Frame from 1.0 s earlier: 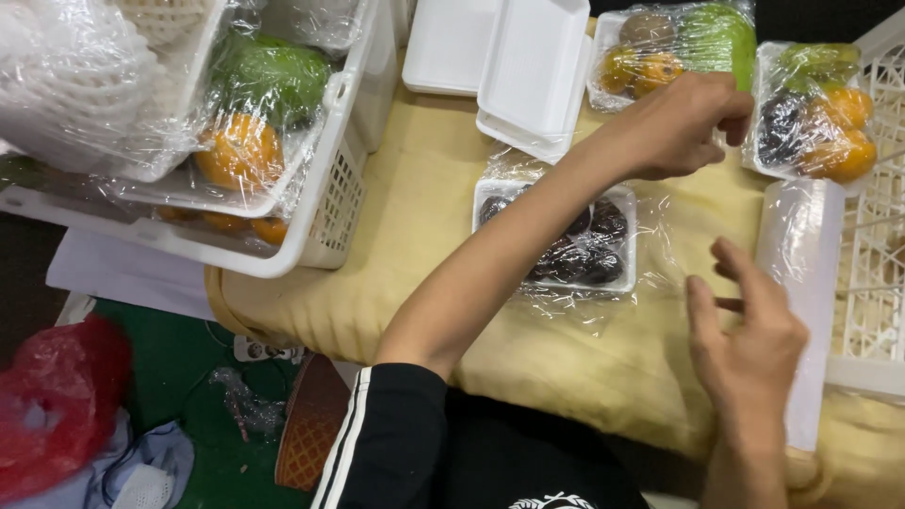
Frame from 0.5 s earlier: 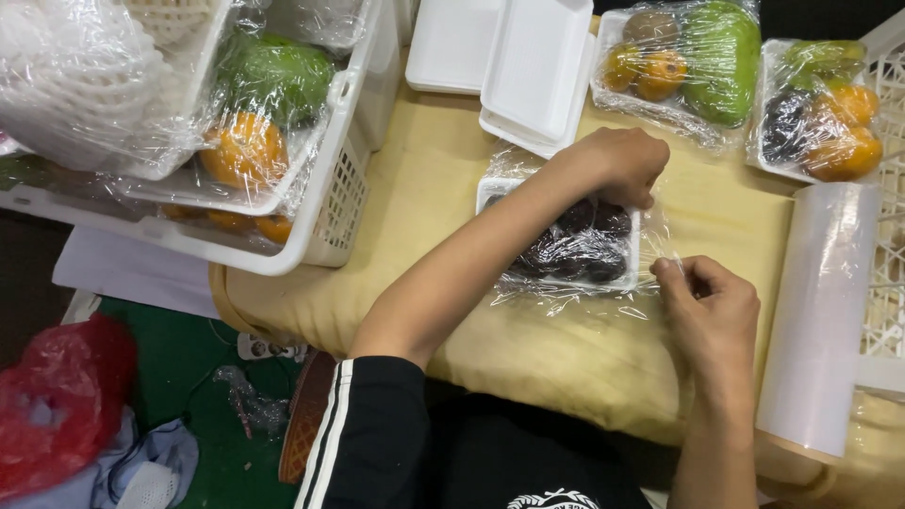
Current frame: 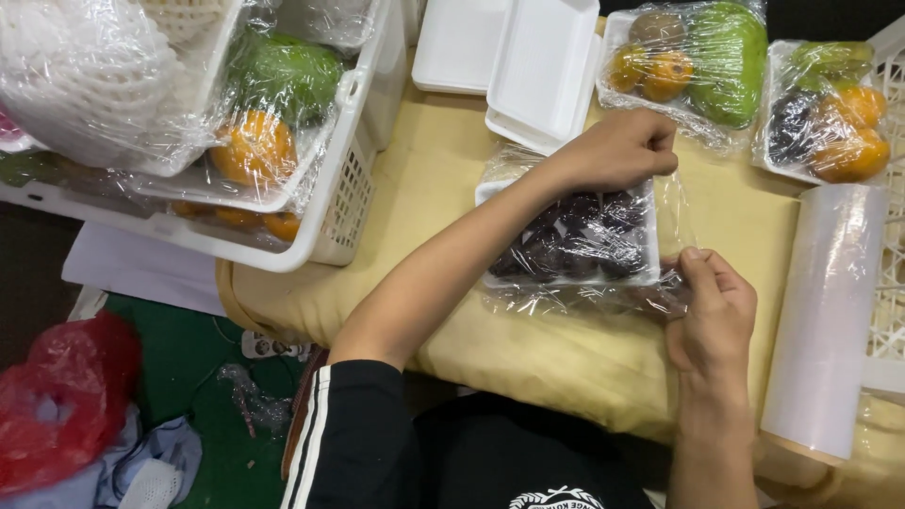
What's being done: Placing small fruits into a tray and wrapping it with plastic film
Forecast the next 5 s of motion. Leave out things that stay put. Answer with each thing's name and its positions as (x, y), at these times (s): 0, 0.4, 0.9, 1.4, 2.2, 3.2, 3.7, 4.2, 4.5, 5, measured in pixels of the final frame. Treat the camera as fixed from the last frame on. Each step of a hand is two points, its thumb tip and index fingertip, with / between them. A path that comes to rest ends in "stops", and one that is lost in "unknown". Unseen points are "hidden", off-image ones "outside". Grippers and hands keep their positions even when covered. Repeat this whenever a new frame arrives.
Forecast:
film-wrapped tray of dark fruits: (571, 233) (580, 233) (576, 228) (579, 228) (590, 237) (610, 260) (618, 257) (613, 277) (663, 219) (671, 220)
left hand: (667, 164)/(651, 161) (673, 162)/(661, 150) (666, 143)/(677, 156) (661, 133)/(660, 144) (599, 151)/(582, 145) (550, 206)/(576, 203) (569, 226)/(581, 211) (629, 181)/(631, 176) (565, 141)/(566, 135) (606, 157)/(607, 186)
right hand: (687, 252)/(679, 266) (670, 246)/(681, 223) (647, 240)/(650, 214) (637, 238)/(678, 193) (635, 241)/(668, 206) (693, 226)/(691, 209) (712, 217)/(685, 228) (651, 260)/(655, 229) (737, 229)/(727, 217) (708, 242)/(707, 212)

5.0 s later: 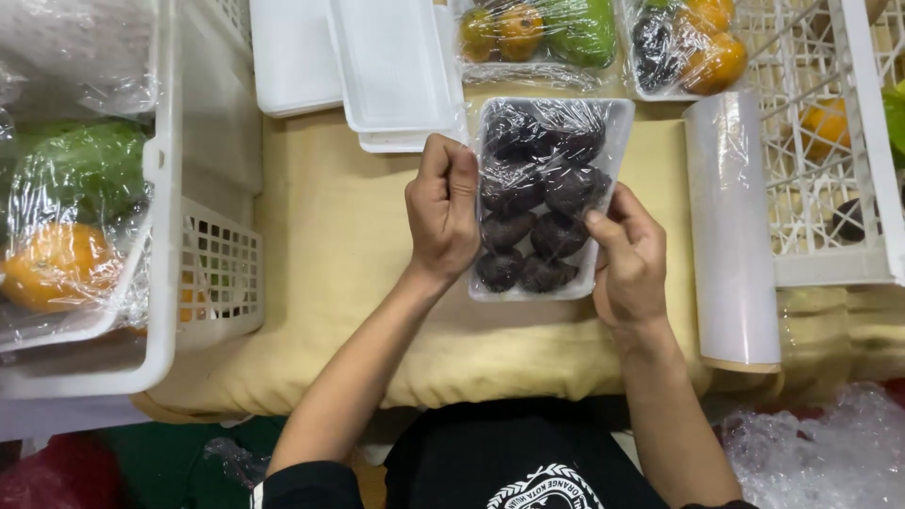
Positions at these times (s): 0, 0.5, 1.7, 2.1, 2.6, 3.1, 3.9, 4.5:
film-wrapped tray of dark fruits: (544, 198) (538, 215) (559, 196) (616, 128) outside outside outside outside
empty white foam tray: (392, 51) (392, 51) (392, 51) (392, 51) (392, 51) (392, 51) (392, 51) (348, 153)
left hand: (459, 153)/(475, 179) (463, 156)/(491, 180) (467, 176)/(496, 142) (550, 171)/(526, 104) outside outside (636, 13)/outside (322, 141)/(321, 117)
right hand: (592, 205)/(585, 172) (593, 201)/(566, 198) (622, 190)/(592, 168) (667, 134)/(668, 110) outside (662, 28)/(682, 26) (661, 62)/(703, 43) (388, 157)/(402, 150)

